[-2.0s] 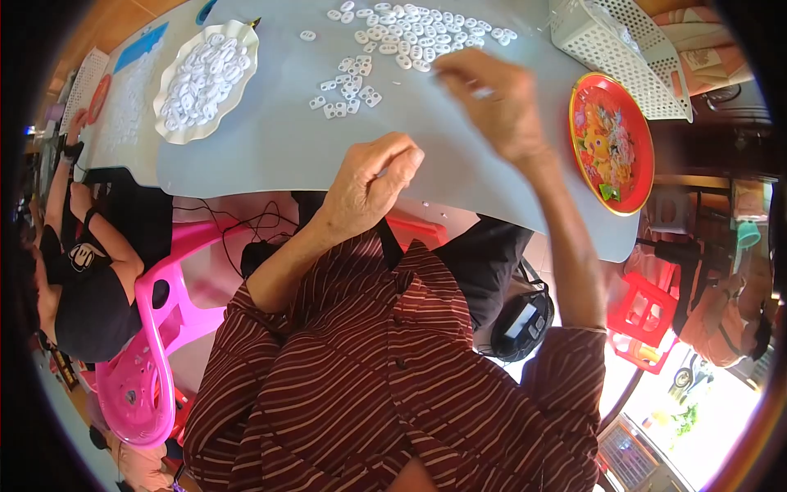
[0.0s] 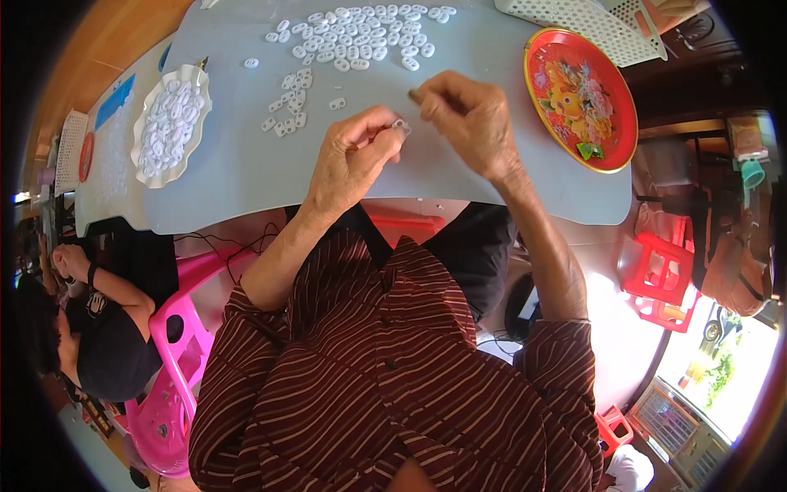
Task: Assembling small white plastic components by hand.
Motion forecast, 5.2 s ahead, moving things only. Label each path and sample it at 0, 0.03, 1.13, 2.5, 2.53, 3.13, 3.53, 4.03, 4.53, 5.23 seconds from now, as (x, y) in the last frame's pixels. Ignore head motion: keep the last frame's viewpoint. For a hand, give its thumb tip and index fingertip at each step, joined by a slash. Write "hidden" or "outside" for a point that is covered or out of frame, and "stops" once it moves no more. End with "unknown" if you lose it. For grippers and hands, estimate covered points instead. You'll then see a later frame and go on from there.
right hand: (426, 99)/(426, 100) (432, 92)/(433, 92) (524, 21)/(522, 20) (522, 72)/(527, 68) (511, 75)/(513, 70) (413, 113)/(411, 102) (411, 116)/(411, 101) (409, 120)/(409, 122) (404, 114)/(408, 126) (403, 123)/(407, 125)

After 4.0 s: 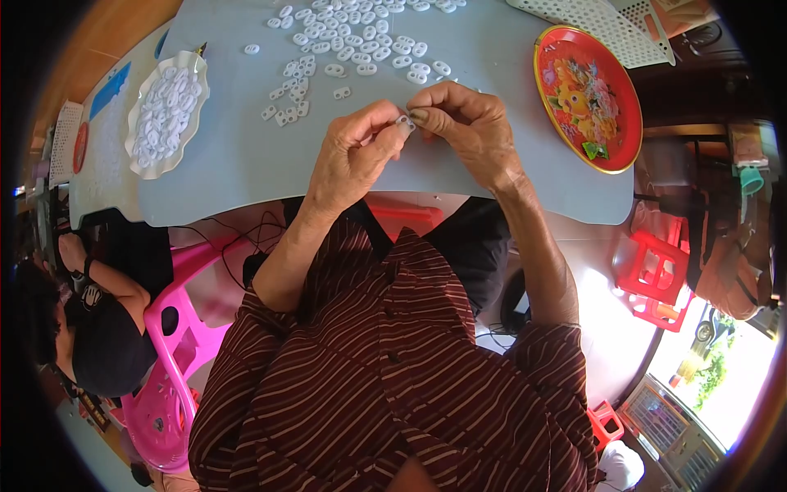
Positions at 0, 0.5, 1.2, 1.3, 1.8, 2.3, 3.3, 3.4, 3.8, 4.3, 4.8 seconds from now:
small white two-hole plate: (406, 123) (405, 118) (403, 111) (406, 115) (425, 104) (437, 93) (429, 101) (430, 101) (436, 97) (432, 97) (423, 103)
white oval plastic cap: (334, 70) (334, 70) (334, 70) (334, 70) (367, 75) (404, 82) (418, 82) (418, 82) (432, 87) (431, 88) (424, 97)
left hand: (404, 126)/(397, 137) (407, 125)/(402, 131) (403, 121)/(405, 124) (405, 122)/(405, 124) (360, 75)/(366, 64) (396, 82)/(410, 81) (409, 75)/(418, 69) (409, 76)/(420, 70) (422, 76)/(426, 61) (419, 86)/(414, 93) (413, 87)/(403, 103)
right hand: (416, 112)/(415, 114) (411, 106)/(413, 117) (410, 114)/(413, 117) (415, 116)/(416, 116) (425, 111)/(421, 107) (444, 94)/(432, 92) (426, 107)/(432, 84) (426, 108)/(432, 84) (433, 101)/(442, 81) (428, 104)/(439, 85) (411, 121)/(423, 89)

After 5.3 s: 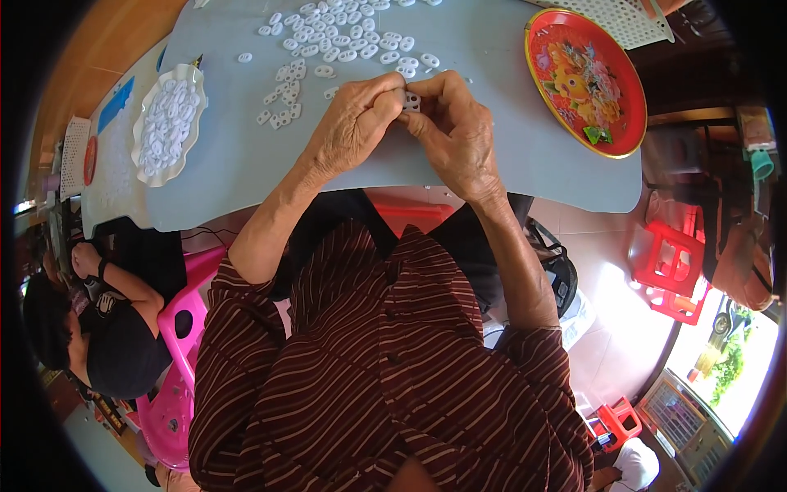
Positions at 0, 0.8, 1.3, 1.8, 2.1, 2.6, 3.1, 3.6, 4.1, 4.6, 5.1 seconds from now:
small white two-hole plate: (331, 92) (331, 92) (331, 92) (329, 93) (350, 85) (369, 83) (387, 99) (414, 105) (410, 110) (415, 112) (402, 99)
left hand: (396, 90)/(387, 105) (407, 98)/(398, 113) (404, 131)/(404, 157) (365, 136)/(371, 155) (335, 110)/(340, 119) (368, 90)/(373, 94) (374, 89)/(388, 114) (402, 108)/(412, 116) (401, 106)/(410, 120) (407, 112)/(417, 124) (399, 99)/(409, 107)
right hand: (399, 117)/(418, 98) (473, 53)/(468, 47) outside (354, 102)/(356, 92) (366, 94)/(365, 86) (392, 79)/(385, 80) (406, 95)/(397, 87) (423, 77)/(421, 63) (554, 30)/(552, 24) (541, 28)/(540, 25) (456, 78)/(452, 72)

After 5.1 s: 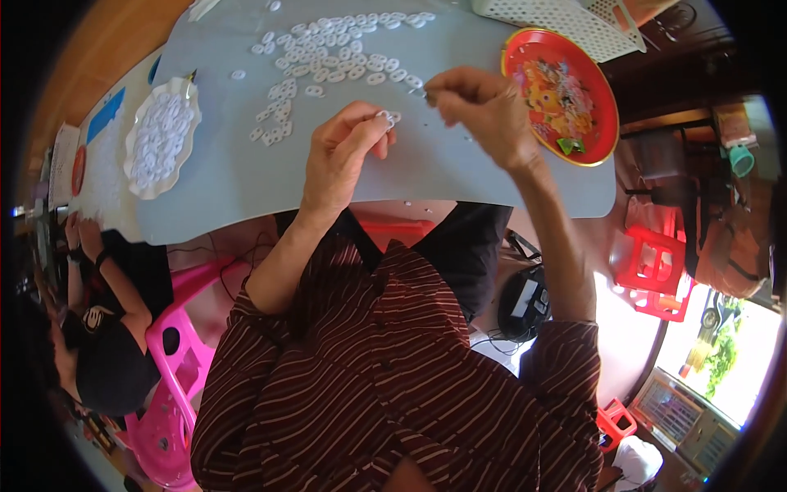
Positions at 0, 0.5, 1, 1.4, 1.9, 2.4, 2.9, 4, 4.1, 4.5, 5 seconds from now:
small white two-hole plate: (386, 118) (384, 123) (388, 126) (389, 130) (393, 129) (391, 126) (399, 119) (410, 107) stops
white oval plastic cap: (376, 79) (376, 79) (376, 79) (376, 79) (376, 79) (376, 79) (376, 79) (399, 110) (399, 110) (391, 100) (400, 95)
left hand: (383, 118)/(392, 126) (381, 124)/(388, 132) (385, 129)/(389, 137) (389, 131)/(388, 141) (395, 135)/(391, 145) (390, 131)/(396, 136) (382, 119)/(387, 119) (394, 112)/(399, 116) (393, 114)/(397, 117) (381, 93)/(389, 93) (389, 84)/(396, 85)
right hand: (435, 97)/(432, 92) (403, 117)/(400, 102) (403, 121)/(405, 107) (402, 124)/(402, 113) (398, 122)/(402, 126) (403, 119)/(400, 122) (402, 120)/(403, 121) (423, 102)/(416, 102) (417, 105)/(414, 104) (414, 110)/(415, 106) (410, 114)/(415, 97)

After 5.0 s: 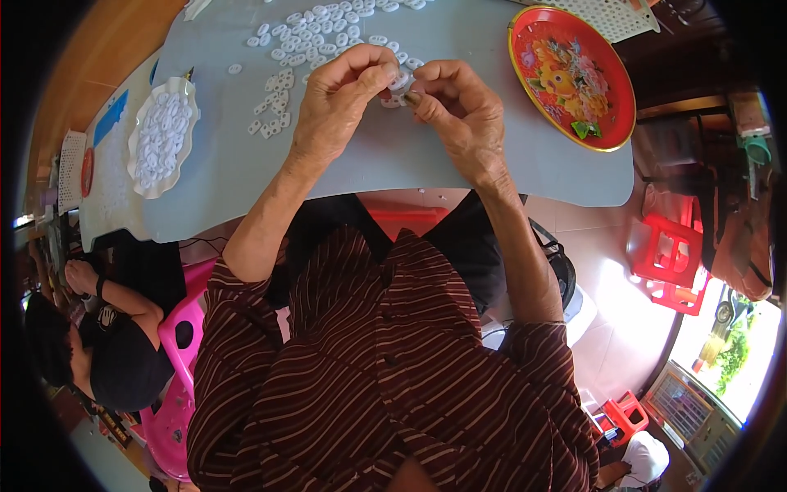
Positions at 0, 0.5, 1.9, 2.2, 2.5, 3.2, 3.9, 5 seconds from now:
white oval plastic cap: (401, 79) (411, 76) (417, 71) (404, 63) (408, 68) (414, 74) (414, 91) hidden
left hand: (388, 68)/(397, 69) (410, 68)/(410, 67) (410, 70)/(409, 82) (397, 59)/(398, 72) (399, 63)/(398, 75) (404, 69)/(402, 79) (403, 81)/(398, 94) (345, 73)/(360, 104)
right hand: (413, 99)/(417, 81) (417, 94)/(424, 70) (428, 85)/(431, 69) (428, 88)/(432, 71) unknown

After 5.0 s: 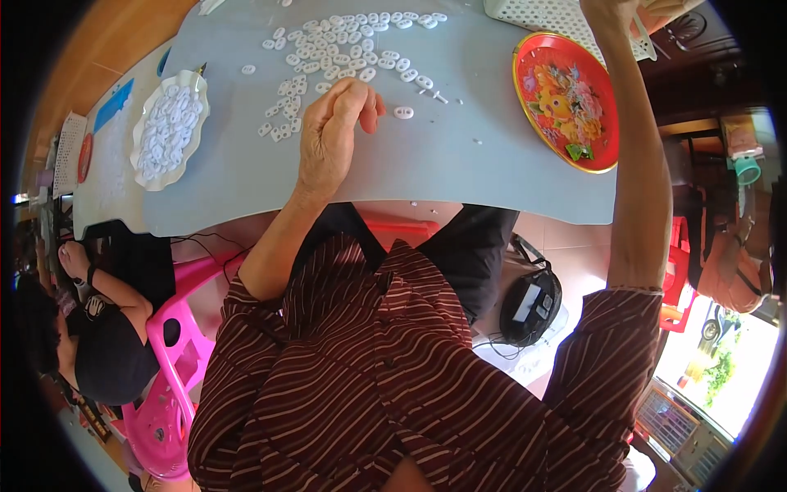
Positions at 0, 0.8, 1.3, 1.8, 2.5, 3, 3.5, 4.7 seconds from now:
left hand: (358, 85)/(369, 116) (353, 93)/(366, 120) (363, 98)/(371, 124) (368, 99)/(372, 128) (375, 101)/(376, 129) (380, 112)/(383, 131) (376, 116)/(375, 116) (361, 127)/(367, 125)
right hand: outside (465, 77)/(469, 71) (544, 74)/(542, 67) (543, 67)/(538, 63) (522, 69)/(524, 71) (519, 65)/(524, 66) (532, 74)/(535, 73) (537, 77)/(544, 77)

